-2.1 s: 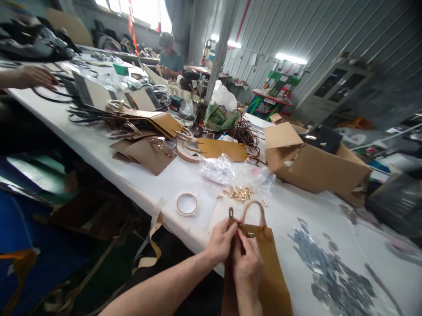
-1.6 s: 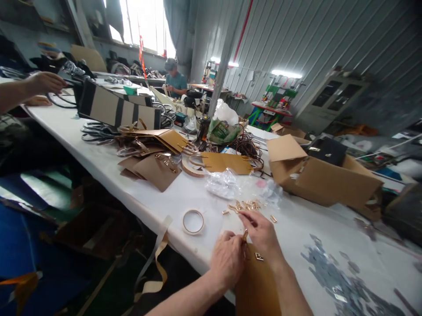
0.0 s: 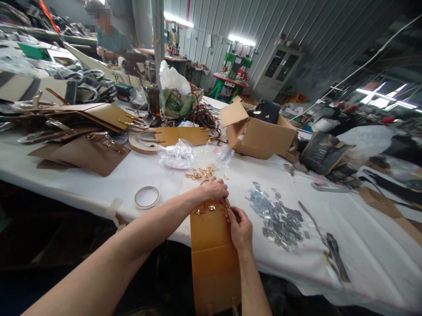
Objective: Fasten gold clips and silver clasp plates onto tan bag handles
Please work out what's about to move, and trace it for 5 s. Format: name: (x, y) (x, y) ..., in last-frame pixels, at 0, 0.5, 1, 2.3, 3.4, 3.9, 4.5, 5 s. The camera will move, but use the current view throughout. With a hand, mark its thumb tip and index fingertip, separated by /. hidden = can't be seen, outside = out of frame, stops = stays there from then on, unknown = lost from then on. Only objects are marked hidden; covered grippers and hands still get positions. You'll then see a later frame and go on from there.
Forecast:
tan bag panel with handles: (215, 255) (215, 254) (214, 252) (218, 250) (239, 260) (288, 259) (243, 254) (226, 251)
left hand: (223, 203)/(222, 202) (243, 205)/(242, 202) (229, 196)/(225, 191) (219, 219)/(210, 202) (228, 224)/(229, 221) (263, 299)/(267, 258) (221, 266)/(220, 245) (206, 210)/(210, 216)
right hand: (230, 210)/(229, 209) (230, 208)/(231, 208) (229, 208)/(228, 204) (227, 209)/(221, 203) (251, 245)/(255, 232) (280, 299)/(302, 288) (200, 286)/(221, 235) (251, 271)/(248, 264)

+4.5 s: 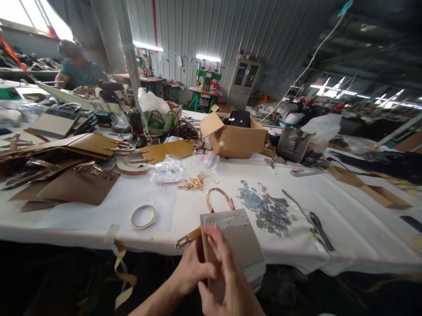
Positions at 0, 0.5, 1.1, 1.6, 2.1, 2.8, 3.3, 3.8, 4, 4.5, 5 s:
tan bag panel with handles: (236, 246) (225, 250) (224, 258) (221, 248) (223, 248) (226, 254) (223, 256) (223, 262) (222, 261) stops
silver clasp plate: hidden hidden hidden hidden hidden hidden (261, 222) (231, 214) (218, 215) stops
left hand: (219, 259)/(218, 244) (201, 216)/(206, 221) (202, 218)/(200, 207) (220, 226)/(219, 209) (220, 224)/(218, 210) (221, 221)/(218, 209) (222, 225)/(218, 209) stops
right hand: (205, 285)/(215, 233) (250, 261)/(249, 258) (244, 264)/(250, 262) (236, 260)/(240, 257) (260, 211)/(257, 210) (271, 219)/(269, 216) (262, 223)/(264, 224) (234, 213)/(236, 214) (221, 213)/(222, 214) (219, 214)/(219, 216) (219, 214)/(218, 216)

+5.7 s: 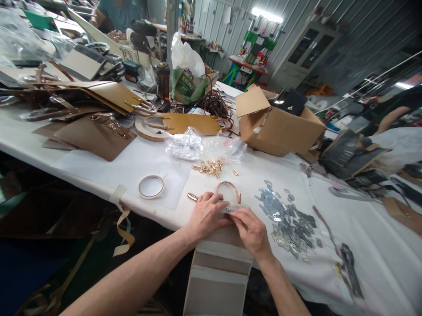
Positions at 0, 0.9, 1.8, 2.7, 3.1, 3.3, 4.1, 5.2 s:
silver clasp plate: hidden hidden (268, 207) (261, 221) (259, 221) (255, 218) (248, 212) (248, 215)
left hand: (231, 222)/(230, 205) (231, 221)/(231, 205) (233, 221)/(239, 207) (249, 221)/(244, 213) (249, 218)/(243, 217) (249, 221)/(245, 214) (248, 222)/(245, 212) (217, 218)/(222, 204)
right hand: (235, 217)/(229, 215) (233, 208)/(228, 208) (267, 206)/(268, 207) (262, 220)/(261, 218) (260, 219)/(258, 218) (256, 217)/(254, 216) (245, 213)/(246, 212) (257, 197)/(257, 198)

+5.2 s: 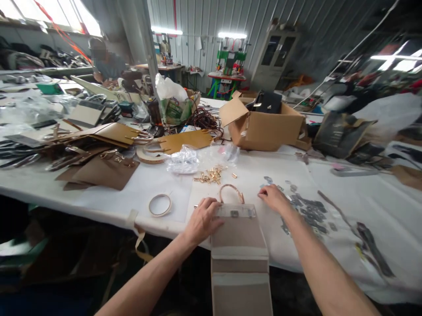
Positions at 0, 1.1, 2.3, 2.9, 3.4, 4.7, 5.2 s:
silver clasp plate: (258, 194) (252, 199) (215, 213) (216, 212) (219, 210) stops
dark metal hand tool: (374, 248) (374, 248) (374, 248) (374, 248) (372, 235) (283, 222) (272, 210)
left hand: (224, 221)/(226, 206) (221, 216)/(221, 216) (222, 224)/(219, 207) (221, 224)/(219, 207) (245, 235)/(250, 222) (252, 231)/(254, 222) (251, 230)/(253, 223)
right hand: (260, 194)/(260, 195) (251, 195)/(253, 194) (220, 209)/(220, 211) (219, 211)/(219, 208) (368, 221)/(371, 222) (290, 204)/(284, 220) (269, 193)/(267, 209)

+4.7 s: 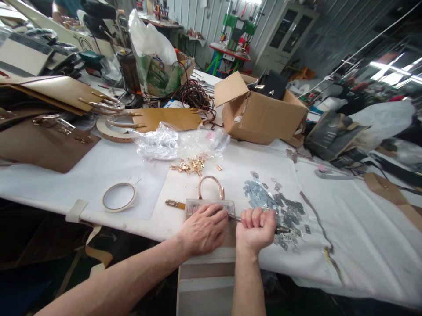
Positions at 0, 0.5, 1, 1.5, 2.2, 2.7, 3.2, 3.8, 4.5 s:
tan bag panel with handles: (208, 263) (207, 260) (211, 262) (209, 262) (211, 260) (209, 266) (200, 264) (199, 263) (203, 262)
dark metal hand tool: (260, 225) (249, 209) (260, 205) (238, 203) (260, 215) (270, 232) (235, 228) (227, 224) (229, 204)
left hand: (225, 234)/(229, 224) (225, 233)/(228, 224) (223, 235)/(226, 222) (225, 235)/(222, 225) (224, 237)/(223, 225) (212, 222)/(214, 210) (207, 215)/(210, 210) (207, 214)/(207, 210) (208, 216)/(208, 213)
right hand: (273, 210)/(262, 226) (252, 194)/(246, 212) (261, 185)/(258, 205) (233, 186)/(235, 202) (249, 195)/(246, 213) (282, 212)/(268, 228) (249, 212)/(237, 228) (233, 207)/(227, 224) (231, 183)/(232, 204)

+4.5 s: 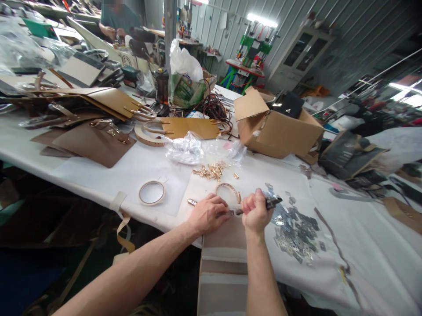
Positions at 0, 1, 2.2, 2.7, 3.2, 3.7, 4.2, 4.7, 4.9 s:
tan bag panel with handles: (226, 258) (229, 248) (227, 250) (230, 250) (230, 252) (232, 260) (232, 258) (236, 254) (237, 255)
dark metal hand tool: (258, 206) (253, 210) (248, 211) (243, 201) (256, 215) (288, 241) (238, 230) (233, 228) (238, 225)
left hand: (229, 218)/(229, 215) (232, 216)/(231, 214) (233, 223)/(231, 213) (233, 224)/(231, 213) (234, 224)/(231, 213) (223, 233)/(225, 206) (216, 231)/(217, 212) stops
right hand: (256, 189)/(255, 208) (249, 196)/(248, 212) (247, 198)/(245, 214) (235, 189)/(237, 204) (252, 201)/(251, 218) (287, 220)/(281, 237) (243, 216)/(236, 233) (233, 212)/(229, 229) (243, 212)/(236, 228)

